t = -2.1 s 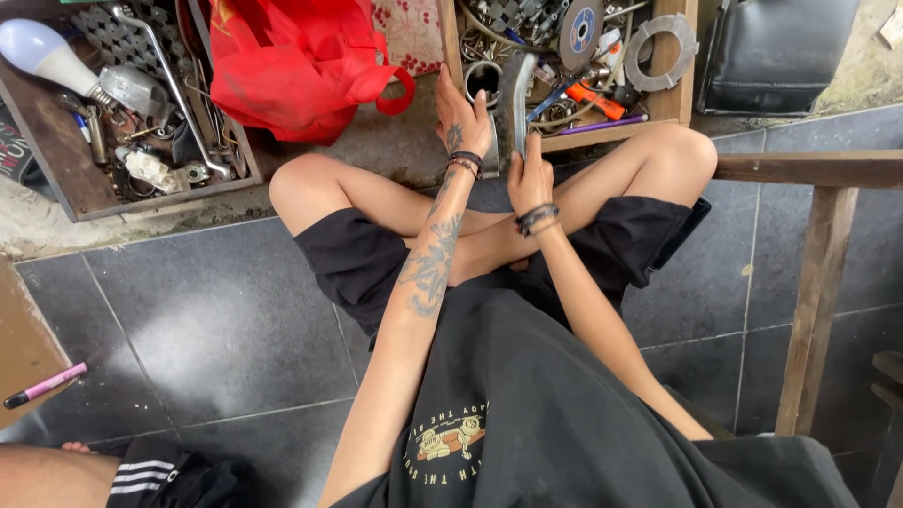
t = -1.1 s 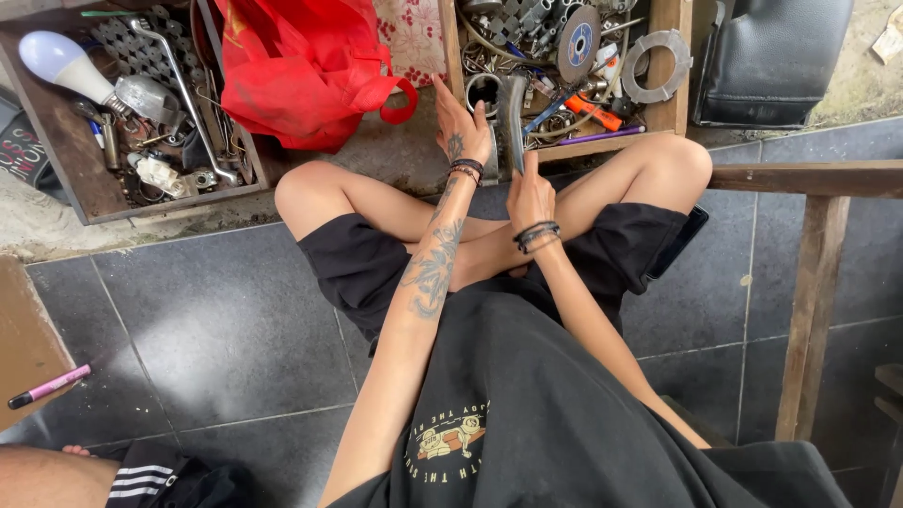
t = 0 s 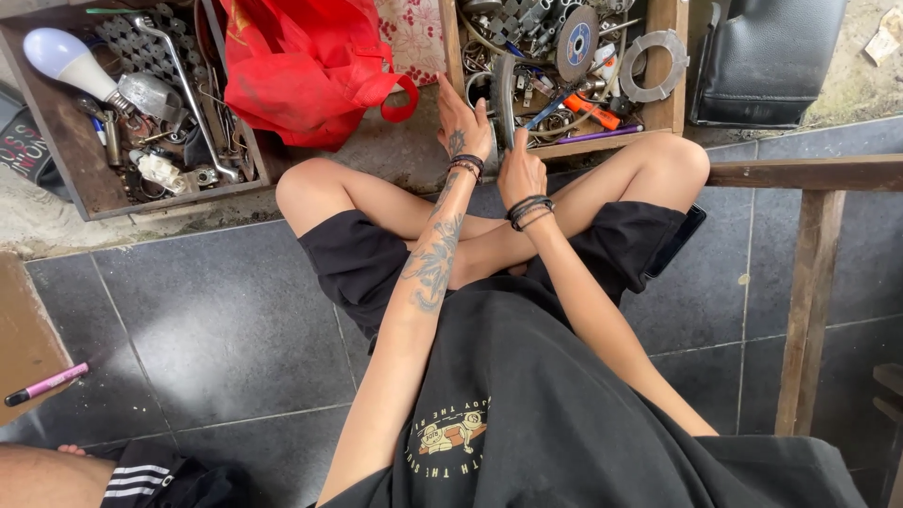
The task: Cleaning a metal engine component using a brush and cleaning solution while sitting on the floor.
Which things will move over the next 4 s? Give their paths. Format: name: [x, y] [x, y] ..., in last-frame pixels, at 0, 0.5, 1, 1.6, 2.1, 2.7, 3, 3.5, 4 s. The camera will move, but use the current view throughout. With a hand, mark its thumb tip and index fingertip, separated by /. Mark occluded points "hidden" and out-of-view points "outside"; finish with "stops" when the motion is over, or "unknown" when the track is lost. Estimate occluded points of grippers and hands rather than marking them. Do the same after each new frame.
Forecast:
wire brush with red handle: [508, 127] [521, 166] [574, 94] [544, 128] [542, 117] stops
small blue brush: [546, 111] [546, 111] [546, 111] hidden hidden [580, 94] [546, 179] [554, 121] [559, 155]
left hand: [479, 97]/[440, 73] [475, 93]/[436, 74] [469, 134]/[446, 110] [505, 180]/[467, 139] [514, 180]/[460, 147] [517, 186]/[470, 126] [518, 183]/[485, 125] stops
right hand: [510, 154]/[519, 141] [527, 202]/[531, 195] [562, 143]/[581, 109] [539, 94]/[529, 90] [569, 100]/[573, 93] [572, 115]/[572, 108] [518, 185]/[525, 180] [516, 111]/[529, 112] [520, 163]/[531, 156]

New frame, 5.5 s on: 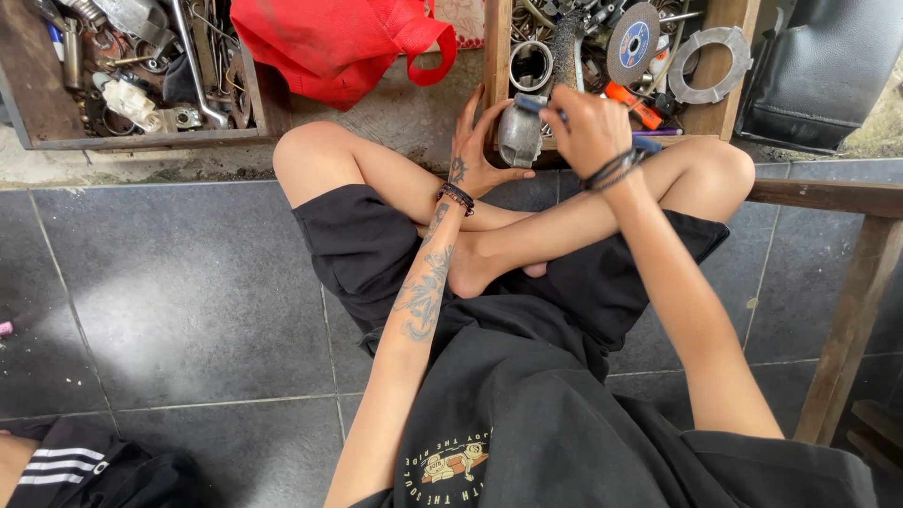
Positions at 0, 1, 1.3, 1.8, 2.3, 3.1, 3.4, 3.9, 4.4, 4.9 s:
wire brush with red handle: [574, 75] [574, 75] [574, 75] [574, 75] [574, 75] [574, 75] [574, 75] [574, 75] [589, 149] [565, 113]
small blue brush: [586, 124] [598, 93] [578, 91] [554, 155] [550, 155] [549, 147] [547, 161] [641, 93] [635, 88] [635, 88]
left hand: [534, 175]/[508, 100] [535, 175]/[510, 102] [537, 175]/[509, 103] [534, 172]/[506, 104] [530, 170]/[504, 105] [528, 171]/[503, 106] [529, 171]/[502, 106] [531, 168]/[499, 105] [514, 137]/[499, 91] [517, 128]/[512, 88]
right hand: [547, 109]/[561, 114] [559, 89]/[571, 91] [564, 77]/[574, 76] [548, 166]/[548, 143] [549, 172]/[546, 153] [547, 162]/[547, 136] [542, 180]/[541, 157] [580, 109]/[594, 99] [563, 206]/[583, 183] [537, 160]/[552, 140]

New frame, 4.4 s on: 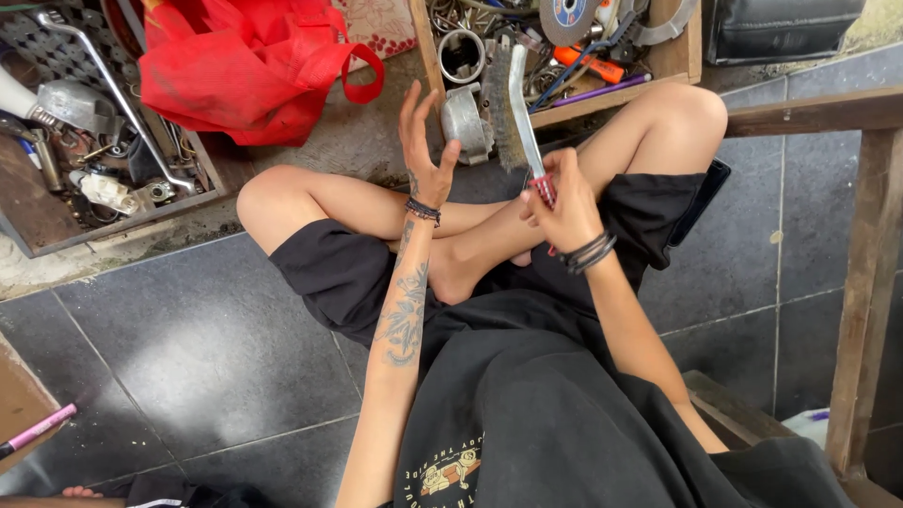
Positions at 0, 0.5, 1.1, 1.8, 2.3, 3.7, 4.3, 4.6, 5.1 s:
wire brush with red handle: [528, 141] [498, 106] [501, 126] [490, 128] [493, 125] [496, 132] [489, 104] stops
left hand: [461, 138]/[438, 92] [465, 125]/[452, 84] [457, 120]/[455, 85] stops
right hand: [531, 196]/[547, 168] [494, 153]/[506, 129] [495, 177]/[509, 154] [489, 185]/[500, 161] [493, 180]/[505, 150] [496, 191]/[509, 160] [490, 166]/[504, 132] [490, 152]/[500, 117] [489, 159]/[501, 128]

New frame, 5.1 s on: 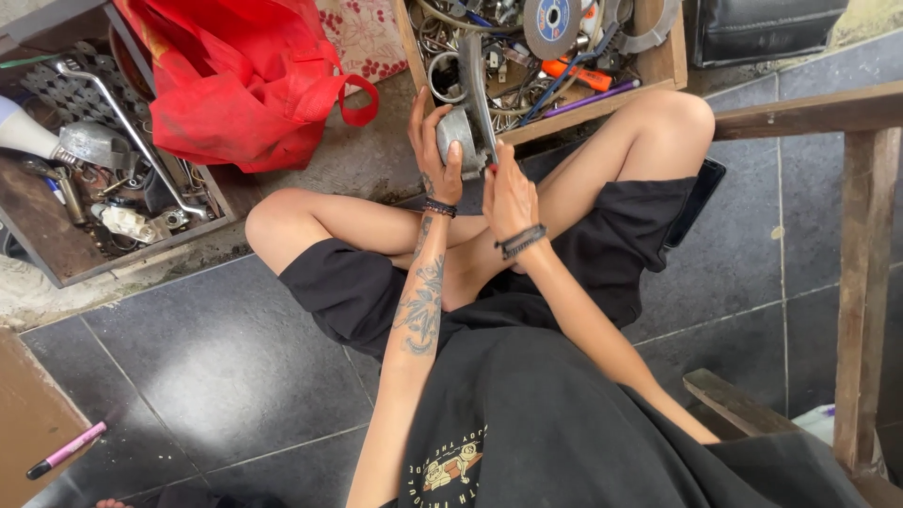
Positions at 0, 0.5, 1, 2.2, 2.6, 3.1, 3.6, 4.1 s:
wire brush with red handle: [484, 121] [491, 157] [484, 132] [491, 136] [491, 137] [499, 178] [493, 164] [494, 169]
right hand: [490, 174]/[501, 142] [496, 203]/[508, 177] [491, 176]/[502, 146] [498, 178]/[507, 150] [498, 184]/[507, 159] [523, 236]/[514, 193] [515, 231]/[510, 191] [524, 241]/[517, 200]

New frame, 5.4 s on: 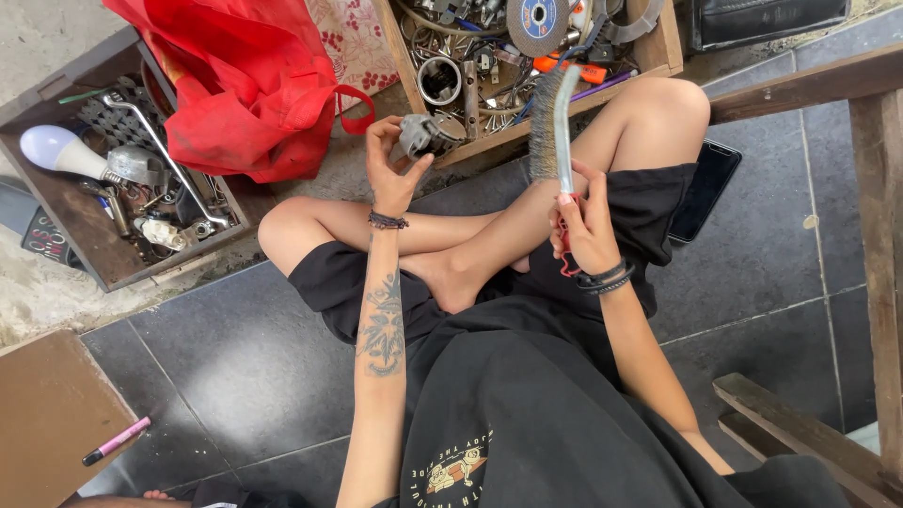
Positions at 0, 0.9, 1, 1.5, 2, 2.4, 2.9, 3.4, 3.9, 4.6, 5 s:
wire brush with red handle: [562, 162] [466, 142] [470, 147] [483, 178] [486, 124] [493, 152] [488, 160] [483, 160] [479, 165] [474, 129] [470, 120]
grey metal engine component: [422, 137] [421, 156] [419, 154] [424, 152] [430, 154] [430, 155] [431, 157] [438, 155] [433, 148] stops
left hand: [431, 150]/[402, 133] [434, 149]/[420, 129] [434, 148]/[420, 129] [437, 150]/[426, 130] [437, 151]/[428, 132] stops
right hand: [568, 194]/[575, 161] [479, 168]/[477, 138] [480, 181]/[486, 150] [487, 213]/[510, 173] [481, 155]/[500, 127] [499, 180]/[502, 151] [500, 175]/[492, 155] [497, 177]/[490, 155] [485, 184]/[484, 144] [478, 147]/[475, 103] [480, 145]/[481, 102]

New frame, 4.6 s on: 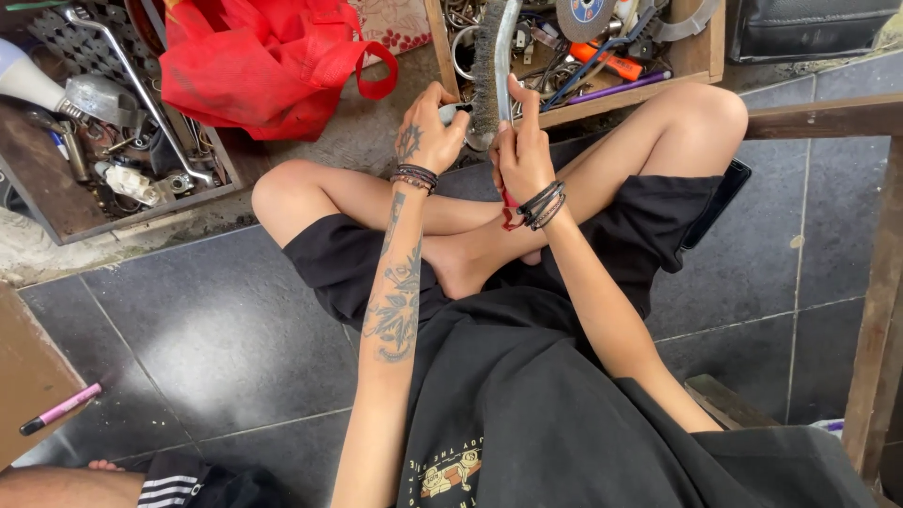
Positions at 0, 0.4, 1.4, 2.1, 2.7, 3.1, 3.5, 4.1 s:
wire brush with red handle: [504, 107] [499, 97] [493, 97] [500, 109] [509, 138] [508, 136] [514, 128] [508, 183]
left hand: [458, 116]/[449, 108] [461, 118]/[451, 108] [460, 119]/[451, 110] [462, 123]/[456, 110] [459, 123]/[449, 114] [462, 124]/[452, 112] [463, 126]/[454, 113] [443, 101]/[444, 125]
right hand: [505, 127]/[509, 78] [507, 125]/[515, 78] [497, 115]/[498, 67] [504, 125]/[501, 80] [511, 162]/[519, 119] [517, 155]/[514, 114] [519, 145]/[520, 105] [523, 208]/[510, 168]

